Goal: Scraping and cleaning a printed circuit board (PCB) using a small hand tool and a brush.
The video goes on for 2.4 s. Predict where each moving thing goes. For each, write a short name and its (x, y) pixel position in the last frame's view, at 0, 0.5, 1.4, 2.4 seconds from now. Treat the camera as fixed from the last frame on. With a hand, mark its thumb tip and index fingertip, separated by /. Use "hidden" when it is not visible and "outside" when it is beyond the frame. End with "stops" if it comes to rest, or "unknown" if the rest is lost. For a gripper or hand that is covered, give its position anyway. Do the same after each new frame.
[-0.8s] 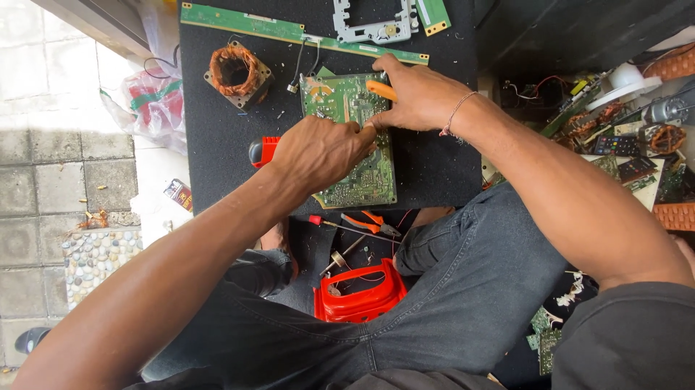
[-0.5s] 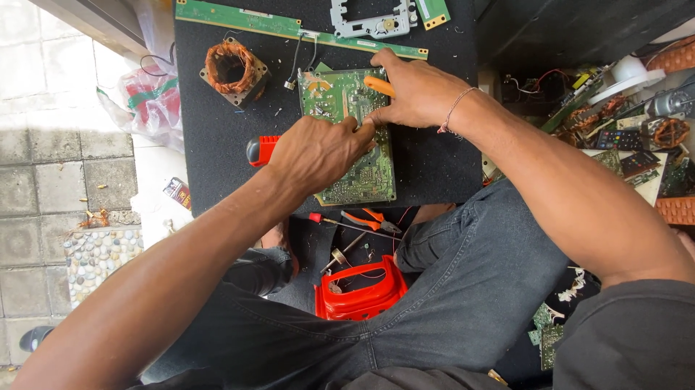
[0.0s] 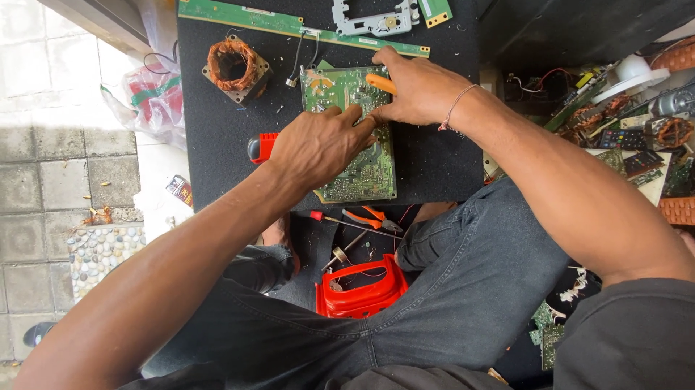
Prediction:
left hand: (372, 140)/(364, 123) (373, 139)/(363, 125) (377, 145)/(355, 141) (366, 140)/(344, 139)
right hand: (372, 119)/(376, 59) (371, 119)/(375, 60) (368, 121)/(376, 59) (364, 104)/(375, 72)

